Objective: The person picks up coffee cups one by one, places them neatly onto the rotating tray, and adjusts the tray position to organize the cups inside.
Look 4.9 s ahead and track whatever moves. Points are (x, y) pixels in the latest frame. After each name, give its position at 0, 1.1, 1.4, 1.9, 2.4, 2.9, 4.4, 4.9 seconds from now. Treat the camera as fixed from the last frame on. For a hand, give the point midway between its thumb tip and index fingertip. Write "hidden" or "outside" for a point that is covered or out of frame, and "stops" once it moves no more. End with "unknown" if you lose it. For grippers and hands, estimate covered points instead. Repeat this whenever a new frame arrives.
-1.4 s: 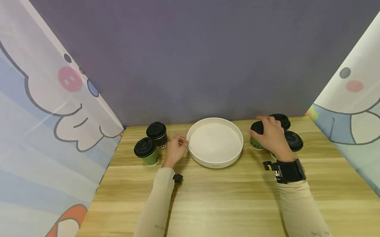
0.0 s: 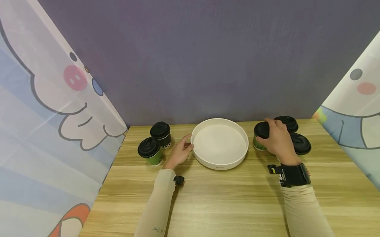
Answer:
green coffee cup with black lid: (261, 136) (257, 128) (249, 130) (237, 135) (227, 140) (220, 145) (211, 146) (209, 145)
right hand: (265, 129) (261, 123) (252, 125) (240, 129) (229, 135) (220, 141) (213, 144) (218, 140)

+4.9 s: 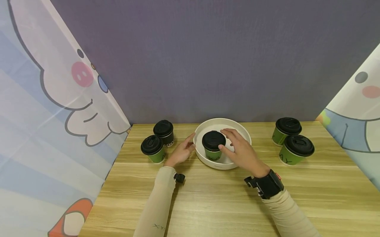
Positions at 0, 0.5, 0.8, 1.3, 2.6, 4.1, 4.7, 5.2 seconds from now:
green coffee cup with black lid: (296, 149) (296, 149) (296, 149) (296, 149) (294, 149) (291, 147) (282, 142) (274, 135)
right hand: (221, 140) (237, 132) (249, 128) (274, 122) (300, 133) (299, 137) (291, 129) (282, 125)

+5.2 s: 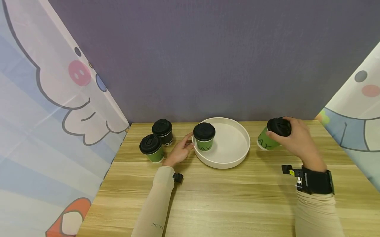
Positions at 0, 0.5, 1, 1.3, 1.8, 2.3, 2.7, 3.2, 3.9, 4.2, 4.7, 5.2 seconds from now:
green coffee cup with black lid: (273, 134) (261, 132) (247, 134) (239, 137) (230, 142) (223, 146) (222, 146) (220, 145) (220, 146) (215, 144) stops
right hand: (281, 124) (265, 125) (250, 131) (241, 134) (231, 139) (223, 143) (222, 143) (221, 143) (222, 144) (227, 139) (249, 128) (275, 122)

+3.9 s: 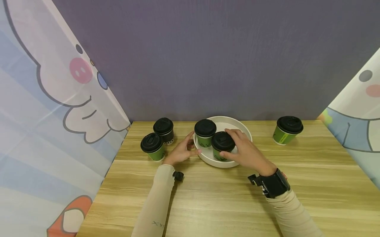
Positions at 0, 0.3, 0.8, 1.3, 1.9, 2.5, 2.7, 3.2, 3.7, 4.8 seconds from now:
right hand: (224, 143) (229, 138) (251, 128) (278, 121) (292, 123) (292, 126) (291, 127) (288, 128) (289, 124) (285, 125)

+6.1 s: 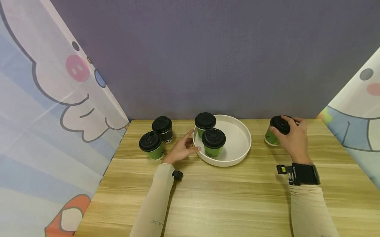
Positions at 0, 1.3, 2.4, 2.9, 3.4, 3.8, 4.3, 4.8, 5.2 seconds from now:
green coffee cup with black lid: (278, 130) (261, 127) (236, 139) (230, 143) (227, 147) (226, 147) (226, 146) (225, 147) (215, 147)
right hand: (283, 122) (263, 121) (235, 136) (229, 142) (225, 146) (224, 147) (224, 147) (226, 143) (237, 133)

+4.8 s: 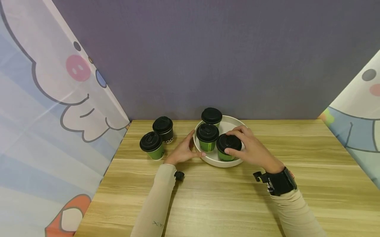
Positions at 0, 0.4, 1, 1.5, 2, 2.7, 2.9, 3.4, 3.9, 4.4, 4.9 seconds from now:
green coffee cup with black lid: (228, 147) (218, 147) stops
left hand: (199, 142) (199, 142) (197, 141) (196, 138) (195, 137) (194, 136) (193, 136) (180, 127) (153, 123) (152, 136) (152, 141)
right hand: (227, 144) (239, 133) (247, 134) (250, 135) (251, 135) (254, 137) (253, 136) (253, 136) (254, 140) (253, 142) (252, 144)

